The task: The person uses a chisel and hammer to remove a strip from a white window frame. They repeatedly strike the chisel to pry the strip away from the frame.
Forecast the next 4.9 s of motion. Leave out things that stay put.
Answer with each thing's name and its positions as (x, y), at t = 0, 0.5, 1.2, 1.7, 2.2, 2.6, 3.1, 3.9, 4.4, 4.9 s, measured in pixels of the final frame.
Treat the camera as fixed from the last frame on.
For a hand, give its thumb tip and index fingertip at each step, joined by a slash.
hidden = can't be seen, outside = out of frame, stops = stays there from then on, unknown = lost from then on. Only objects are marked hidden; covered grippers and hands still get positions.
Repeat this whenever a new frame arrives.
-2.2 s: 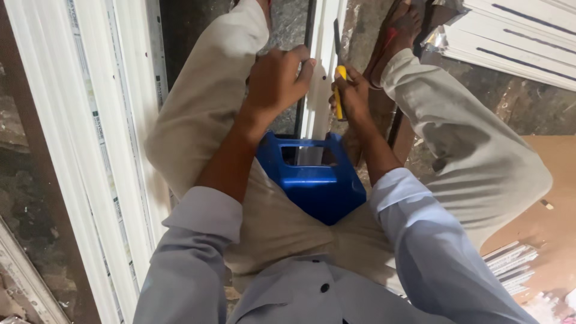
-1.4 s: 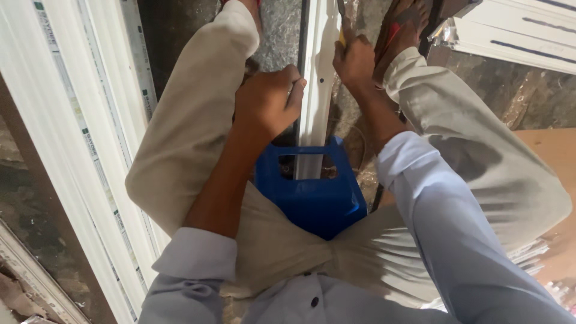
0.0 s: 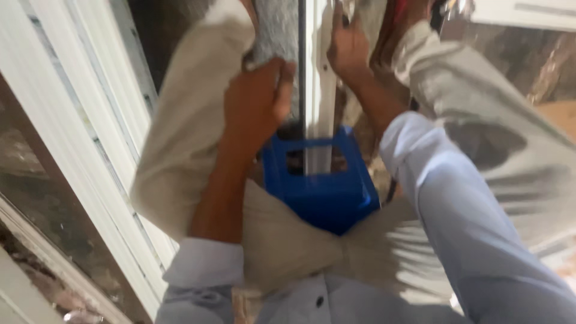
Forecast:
yellow and black chisel: (342, 20) outside outside outside (342, 2) outside outside outside outside outside
left hand: (288, 63)/(284, 74) (274, 37)/(269, 47) (273, 12)/(267, 29) (274, 16)/(269, 31) outside/(268, 5) outside outside outside outside outside
right hand: (337, 36)/outside (325, 19)/outside (323, 2)/outside outside (350, 16)/(344, 8) outside outside outside outside outside

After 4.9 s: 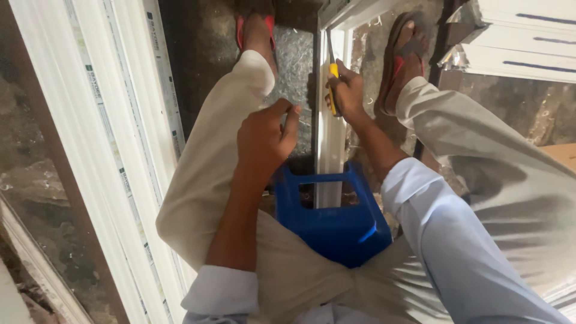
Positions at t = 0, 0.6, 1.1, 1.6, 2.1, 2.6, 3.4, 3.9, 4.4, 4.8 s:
yellow and black chisel: (334, 72) (373, 43) (353, 99) (348, 85) (353, 113) (389, 145) (418, 127) (517, 50) outside outside
left hand: (297, 106)/(292, 111) (317, 67)/(307, 80) (298, 129)/(292, 138) (303, 119)/(293, 130) (298, 113)/(294, 117) (212, 318)/(245, 306) (203, 267)/(219, 258) outside outside (227, 171)/(240, 186)
right hand: (328, 72)/(336, 53) (368, 41)/(367, 44) (347, 100)/(346, 96) (344, 85)/(343, 80) (354, 112)/(347, 116) (385, 142)/(381, 141) (417, 121)/(405, 128) (511, 36)/(494, 46) outside outside

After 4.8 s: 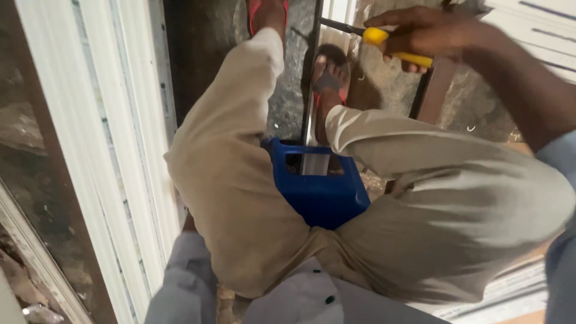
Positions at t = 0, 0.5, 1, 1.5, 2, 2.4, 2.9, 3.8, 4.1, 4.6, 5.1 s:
yellow and black chisel: (376, 37) (349, 74) (346, 90) (339, 86) (340, 91) (342, 106) (360, 93) (341, 102) (351, 98) (368, 111) (364, 113)
red-tipped hammer with black grip: hidden hidden hidden hidden (160, 148) (336, 140) (380, 128) (362, 133) (374, 125) (395, 126) (570, 174)
left hand: (203, 121)/(208, 129) (251, 52)/(253, 61) (273, 46)/(272, 52) (272, 45)/(270, 50) (186, 139)/(181, 138) (342, 153)/(337, 132) (386, 134)/(389, 123) (387, 133)/(391, 126) (383, 135)/(392, 102) (367, 125)/(377, 103) (361, 124)/(376, 110)
right hand: (387, 48)/(372, 23) (355, 76)/(341, 65) (354, 97)/(341, 81) (342, 95)/(334, 76) (350, 82)/(336, 86) (372, 94)/(338, 100) (388, 109)/(360, 105) (366, 145)/(360, 131) (372, 149)/(362, 116) (383, 146)/(373, 108) (505, 190)/(519, 143)

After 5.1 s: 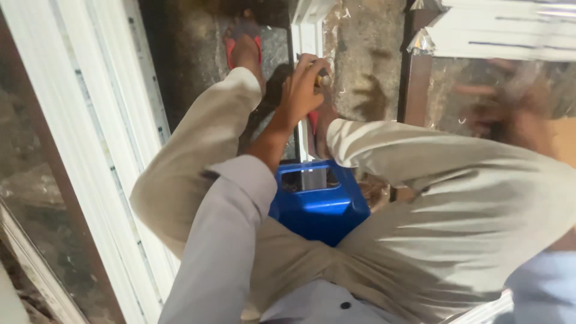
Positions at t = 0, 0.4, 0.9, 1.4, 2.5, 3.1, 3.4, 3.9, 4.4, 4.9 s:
yellow and black chisel: (317, 77) (316, 66) (313, 35) (322, 31) (315, 26) (316, 32) (318, 30) (311, 19) (312, 15) (310, 11)
red-tipped hammer with black grip: (527, 81) outside (485, 131) (410, 123) (392, 118) (384, 128) (390, 125) (400, 100) (380, 98) (369, 97)
left hand: (318, 90)/(327, 71) (317, 83)/(327, 74) (314, 65)/(326, 48) (327, 58)/(336, 39) (320, 63)/(329, 48) (325, 69)/(334, 50) (327, 67)/(337, 46) (324, 47)/(326, 31) (332, 33)/(329, 20) (321, 37)/(324, 14)
right hand: (466, 116)/(469, 65) (505, 156)/(513, 116) (498, 125)/(460, 97) (408, 110)/(395, 95) (391, 115)/(380, 105) (382, 132)/(375, 127) (386, 128)/(382, 117) (379, 100)/(382, 93) (370, 99)/(379, 101) (361, 99)/(374, 94)

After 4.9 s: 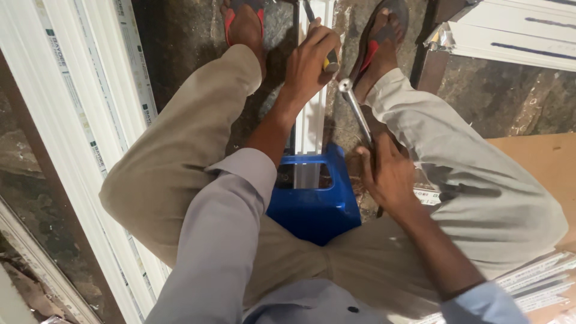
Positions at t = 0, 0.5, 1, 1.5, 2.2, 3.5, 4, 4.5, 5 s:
red-tipped hammer with black grip: (370, 144) (394, 125) (378, 130) (378, 139) (375, 111) (376, 148) (377, 144) (377, 141) (376, 139)
left hand: (329, 65)/(335, 46) (337, 60)/(336, 45) (335, 60)/(334, 49) (327, 58)/(329, 48) (324, 54)/(327, 45) (321, 45)/(322, 41) (324, 44)/(324, 38) stops
right hand: (362, 146)/(376, 141) (391, 129)/(401, 120) (374, 130)/(385, 121) (372, 136)/(382, 131) (368, 125)/(381, 116) (368, 140)/(373, 129) (368, 130)/(378, 123) (371, 129)/(380, 120) (363, 129)/(378, 127)

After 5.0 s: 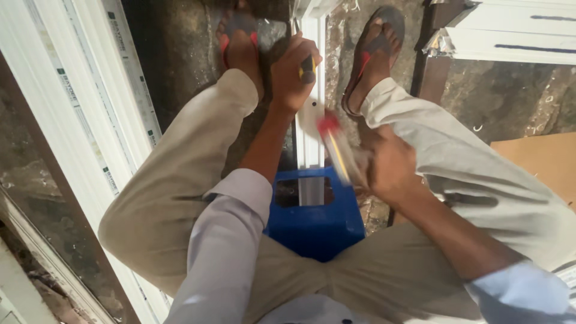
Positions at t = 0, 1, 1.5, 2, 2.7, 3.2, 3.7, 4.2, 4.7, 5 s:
red-tipped hammer with black grip: (369, 155) (357, 135) (357, 123) (357, 123) (366, 136) (363, 138) (360, 136) (357, 144) (360, 141) (366, 128)
left hand: (315, 57)/(314, 57) (316, 64)/(313, 57) (323, 64)/(314, 57) (320, 64)/(315, 56) (321, 51)/(315, 53) (322, 52)/(318, 49) (320, 60)/(318, 52) (320, 63)/(317, 52) (324, 65)/(319, 59) (328, 69)/(318, 59)
right hand: (355, 145)/(370, 142) (353, 140)/(363, 129) (355, 136)/(364, 119) (358, 138)/(365, 120) (358, 137)/(367, 128) (357, 144)/(369, 134) (358, 142)/(366, 131) (357, 144)/(362, 131) (360, 143)/(370, 133) (360, 135)/(371, 110)

